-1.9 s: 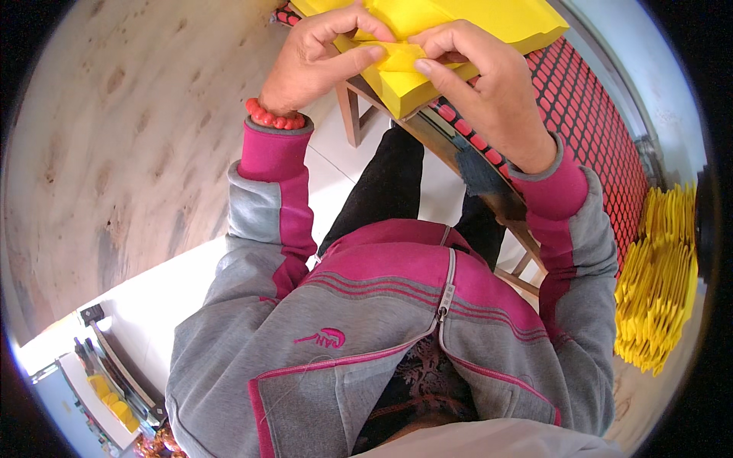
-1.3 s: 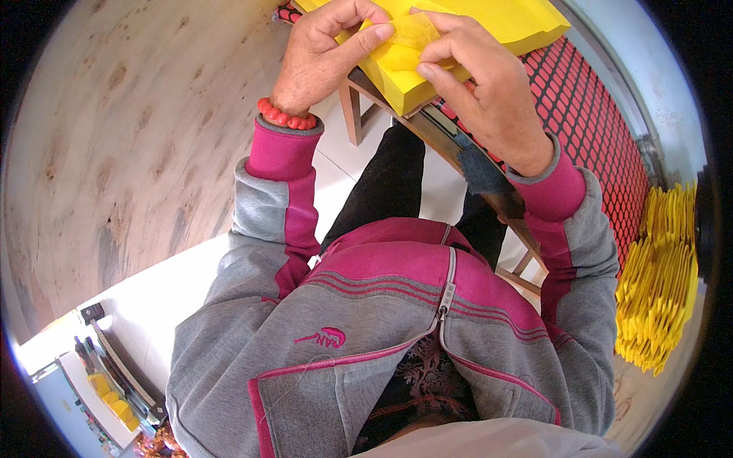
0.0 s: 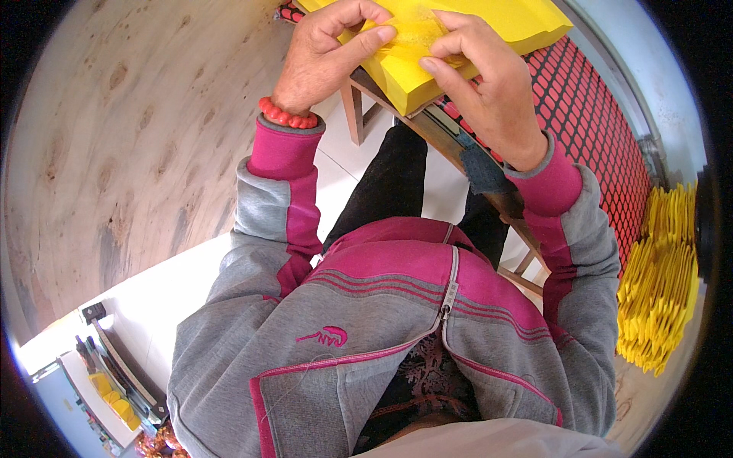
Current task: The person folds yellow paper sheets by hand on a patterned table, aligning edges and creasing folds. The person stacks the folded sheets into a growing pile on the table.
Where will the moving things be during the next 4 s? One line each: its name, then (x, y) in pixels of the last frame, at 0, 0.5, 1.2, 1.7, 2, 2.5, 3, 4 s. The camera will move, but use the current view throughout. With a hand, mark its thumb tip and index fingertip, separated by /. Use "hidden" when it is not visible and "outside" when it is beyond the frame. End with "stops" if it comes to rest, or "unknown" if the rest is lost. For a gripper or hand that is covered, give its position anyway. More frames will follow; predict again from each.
bunch of yellow paper sheets: (418, 14) (421, 12) (418, 12) (409, 12) (410, 46) (382, 46) (448, 24) (447, 14)
left hand: (384, 34)/(382, 35) (356, 41)/(368, 22) (382, 40)/(379, 41) (376, 36)/(371, 8) (380, 31)/outside (349, 16)/(360, 7) (366, 25)/(388, 22) (381, 45)/(401, 31)
right hand: (431, 66)/(441, 53) (429, 61)/(438, 51) (433, 62)/(446, 37) (436, 48)/(445, 38) (463, 23)/(476, 12) (474, 196)/(476, 187) (472, 200)/(480, 191) (432, 83)/(420, 66)

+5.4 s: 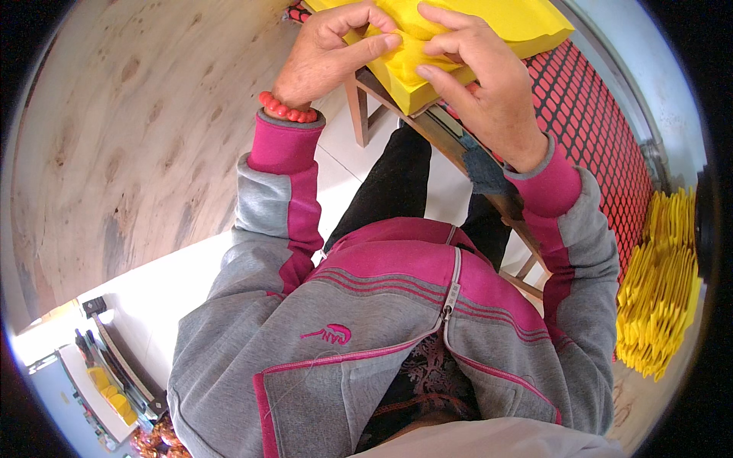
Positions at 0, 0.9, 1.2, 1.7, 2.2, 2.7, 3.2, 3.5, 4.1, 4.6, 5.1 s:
bunch of yellow paper sheets: (412, 14) (414, 15) (416, 15) (409, 20) (418, 16) (414, 19) (423, 20) (418, 24) (388, 59) (441, 34) (455, 18)
left hand: (385, 41)/(387, 42) (388, 40)/(385, 39) (390, 43)/(386, 42) (374, 29)/(373, 29) (385, 42)/(388, 40) (379, 34)/(382, 32) (377, 53)/(392, 45) (390, 47)/(386, 43) (374, 12)/(367, 11) (378, 29)/(389, 28) (378, 31)/(401, 25)
right hand: (428, 71)/(438, 50) (430, 68)/(441, 56) (429, 66)/(447, 51) (428, 72)/(437, 58) (428, 68)/(446, 49) (428, 70)/(440, 60) (430, 71)/(446, 61) (435, 59)/(452, 44) (455, 207)/(456, 193) (486, 187)/(490, 180) (476, 211)/(480, 197)

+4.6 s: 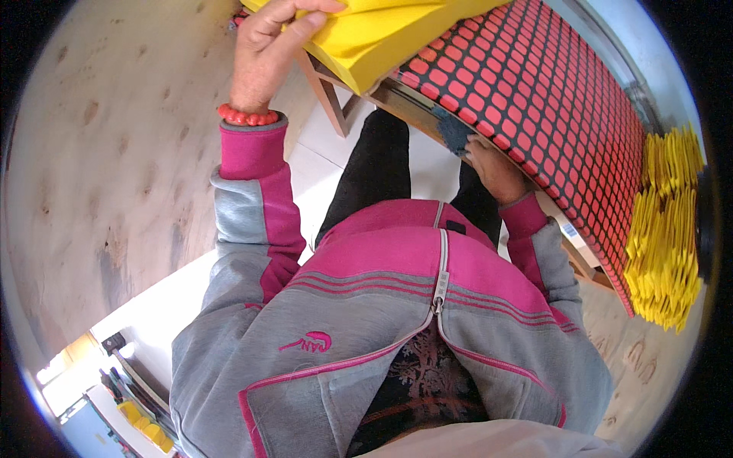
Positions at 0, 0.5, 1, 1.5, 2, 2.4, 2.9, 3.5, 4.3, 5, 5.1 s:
bunch of yellow paper sheets: (378, 7) outside outside outside outside outside outside outside outside stops
left hand: (313, 17)/(324, 13) (314, 19)/(337, 7) (311, 18)/(336, 10) (321, 35)/(325, 26) (317, 22)/(317, 18) (326, 25)/(327, 20) (319, 21)/(318, 18) (313, 25)/(325, 22) (318, 25)/(314, 20) (328, 32)/(319, 34) (329, 34)/(319, 34)
right hand: (469, 156)/(472, 147) (459, 181)/(459, 166) (371, 49)/(366, 32) (373, 39)/(379, 27) (372, 40)/(374, 22) (372, 37)/(376, 26) (374, 43)/(375, 24) (374, 41)/(382, 25) (370, 43)/(376, 27) (371, 39)/(385, 22) (373, 40)/(389, 21)

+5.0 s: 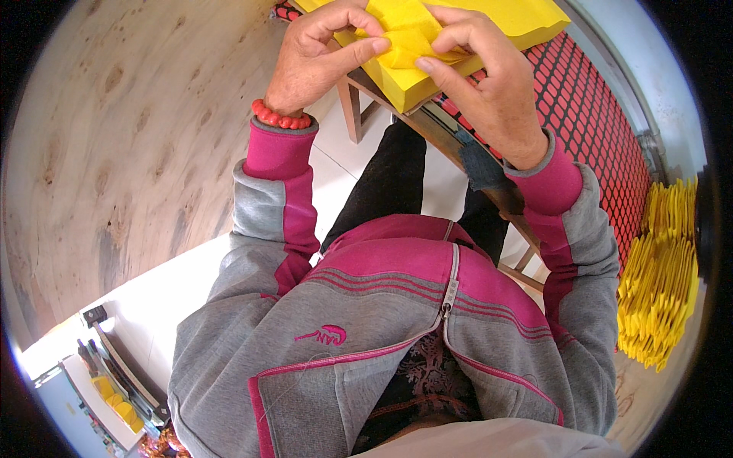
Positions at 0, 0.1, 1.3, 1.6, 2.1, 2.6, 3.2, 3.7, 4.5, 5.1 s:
bunch of yellow paper sheets: (410, 14) (408, 14) (411, 17) (412, 55) (382, 53) (437, 27) (439, 11) (426, 16) (425, 13) (447, 10)
left hand: (382, 44)/(373, 44) (382, 45)/(373, 44) (376, 31)/(377, 30) (373, 39)/(382, 37) (357, 31)/(371, 30) (357, 30)/(378, 27) (365, 32)/(388, 34) (378, 50)/(386, 42) (381, 62)/(388, 44) (387, 45)/(374, 28)
right hand: (427, 62)/(446, 49) (429, 63)/(449, 49) (429, 65)/(442, 53) (446, 56)/(466, 44) (482, 188)/(485, 174) (480, 185)/(483, 176) (425, 69)/(420, 49) (426, 67)/(435, 58) (427, 64)/(434, 55) (482, 80)/(491, 68)

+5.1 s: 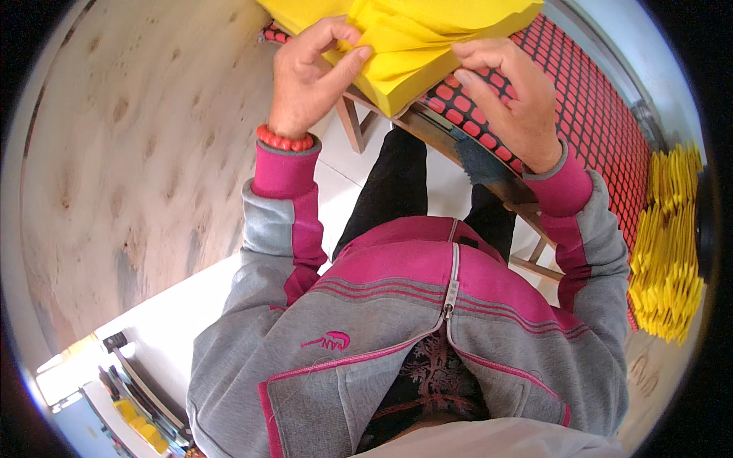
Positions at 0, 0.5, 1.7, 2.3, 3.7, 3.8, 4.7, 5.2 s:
bunch of yellow paper sheets: (418, 14) (415, 5) outside (549, 78) (551, 137) (553, 136) (566, 140) (561, 139)
left hand: (367, 55)/(354, 41) (347, 57)/(374, 15) outside (580, 165)/(589, 161) (574, 120)/(582, 89) (577, 127)/(585, 101) (574, 144)/(572, 117) (572, 135)/(576, 94)
right hand: (460, 75)/(466, 62) (510, 116)/(515, 107) (512, 108)/(511, 107) (602, 93)/(586, 85) (606, 102)/(604, 109) (606, 101)/(604, 107) (611, 125)/(608, 130) (613, 111)/(613, 120)

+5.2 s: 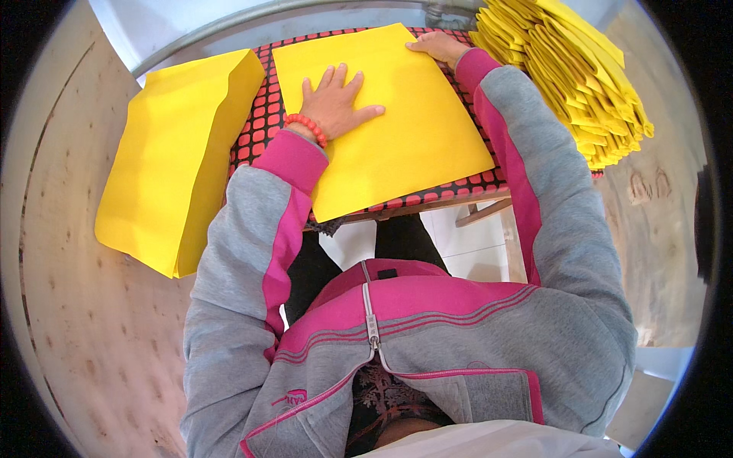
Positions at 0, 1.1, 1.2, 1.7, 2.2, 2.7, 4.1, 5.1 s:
bunch of yellow paper sheets: (380, 120) (387, 125) (386, 125) (384, 125) (388, 119) (391, 121) (388, 124) (397, 121)
right hand: (406, 44)/(413, 52) (426, 70)/(429, 71) (436, 70)/(438, 78) (438, 89)/(436, 84) (413, 37)/(411, 49) (417, 47)/(424, 46) (427, 66)/(432, 65) (445, 61)/(447, 72)

